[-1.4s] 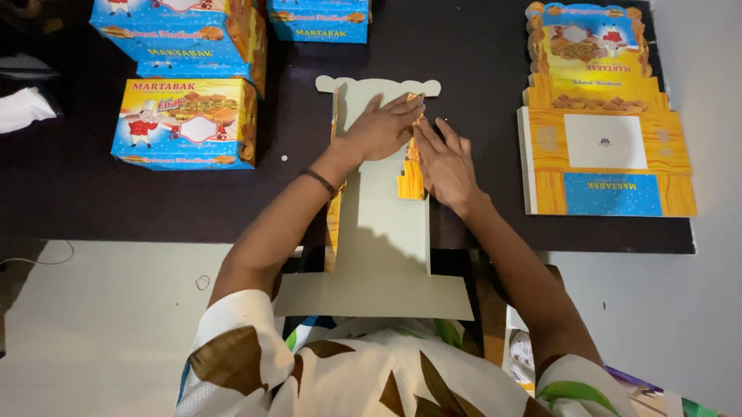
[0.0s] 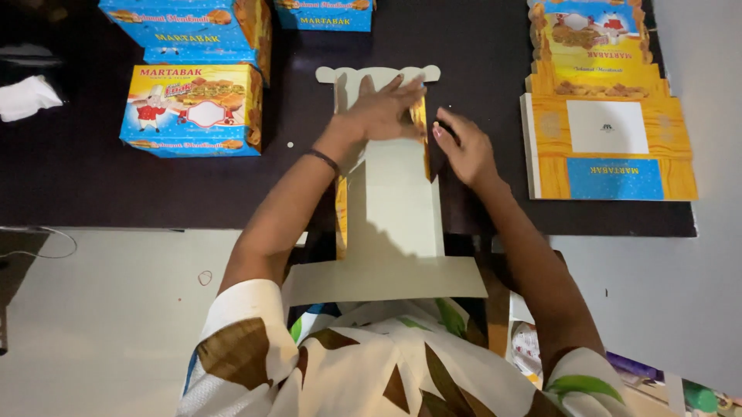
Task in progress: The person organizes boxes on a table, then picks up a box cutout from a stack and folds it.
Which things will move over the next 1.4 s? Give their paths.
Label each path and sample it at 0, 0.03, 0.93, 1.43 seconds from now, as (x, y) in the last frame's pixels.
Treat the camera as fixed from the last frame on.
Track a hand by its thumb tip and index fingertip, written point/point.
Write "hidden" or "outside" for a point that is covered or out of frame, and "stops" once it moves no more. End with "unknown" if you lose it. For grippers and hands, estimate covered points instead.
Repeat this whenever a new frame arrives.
left hand: (425, 133)/(426, 86) (425, 125)/(425, 82) (345, 102)/(344, 64) (340, 100)/(335, 78)
right hand: (437, 133)/(439, 110) (437, 128)/(442, 104) (419, 98)/(413, 62) (422, 103)/(414, 64)

